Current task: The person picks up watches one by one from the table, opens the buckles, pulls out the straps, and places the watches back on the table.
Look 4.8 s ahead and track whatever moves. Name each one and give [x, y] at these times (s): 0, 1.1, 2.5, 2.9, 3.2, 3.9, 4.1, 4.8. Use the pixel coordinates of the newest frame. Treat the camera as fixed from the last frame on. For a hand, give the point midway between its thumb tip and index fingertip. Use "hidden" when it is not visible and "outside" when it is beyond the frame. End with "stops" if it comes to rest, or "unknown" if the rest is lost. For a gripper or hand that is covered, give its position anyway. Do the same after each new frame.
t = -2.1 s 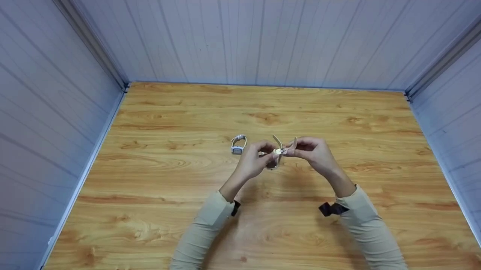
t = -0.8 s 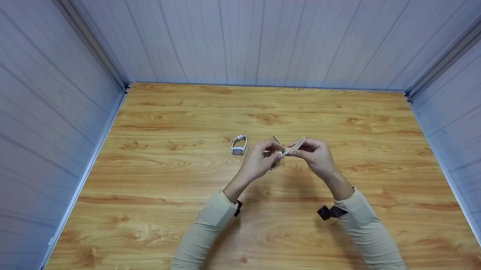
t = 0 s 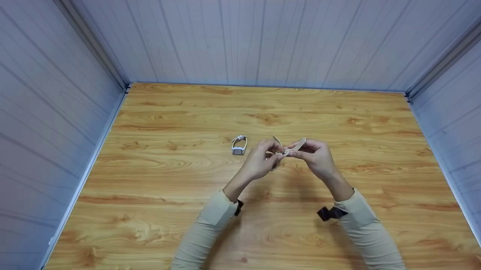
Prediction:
right hand: [288, 150] [287, 148] [278, 149] [278, 153] stops

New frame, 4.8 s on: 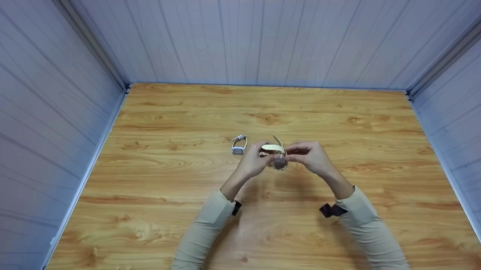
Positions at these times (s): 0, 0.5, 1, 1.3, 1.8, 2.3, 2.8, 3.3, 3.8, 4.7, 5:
cream yellow watch: [280, 157] [279, 157] [280, 157] [280, 158] [281, 158] [282, 158] [283, 159] [287, 158] [290, 160] [299, 158] [299, 158]
left hand: [276, 152] [274, 150] [273, 150] [271, 149] [270, 150] [269, 149] [266, 148] [272, 144] [277, 146] [287, 142] [287, 142]
right hand: [281, 153] [282, 153] [285, 154] [287, 154] [288, 155] [289, 154] [294, 154] [294, 152] [297, 152] [305, 152] [306, 151]

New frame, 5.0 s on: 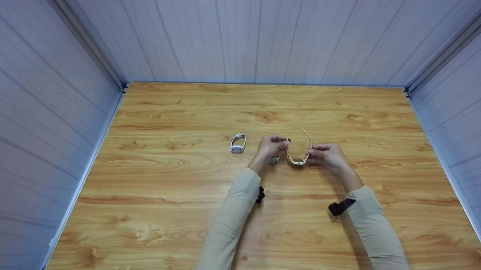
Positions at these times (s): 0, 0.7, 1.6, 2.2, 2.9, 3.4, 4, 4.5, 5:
left hand: [286, 140] [283, 140] [279, 138] [273, 135] [262, 138] [252, 138] [235, 137] [225, 138] [224, 141]
right hand: [305, 149] [306, 148] [307, 147] [311, 145] [305, 141] [297, 139] [288, 139] [282, 138] [270, 138]

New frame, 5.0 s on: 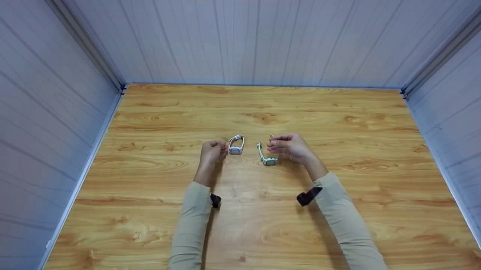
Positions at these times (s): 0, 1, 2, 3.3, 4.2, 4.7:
white watch: [236, 146] [235, 145] [235, 145] [239, 143] [260, 143] [271, 143]
left hand: [222, 142] [224, 144] [227, 147] [231, 145] [251, 145] [262, 145]
right hand: [269, 140] [247, 144] [241, 148] [246, 145] [268, 142] [278, 142]

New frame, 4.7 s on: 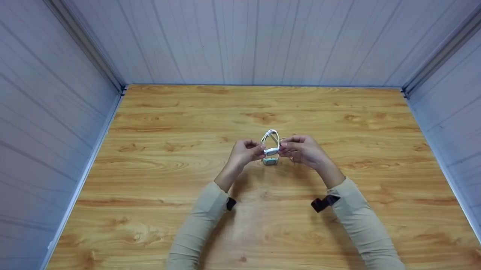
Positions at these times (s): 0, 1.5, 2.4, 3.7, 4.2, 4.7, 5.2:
left hand: [262, 145] [268, 143] [270, 143] [274, 139] stops

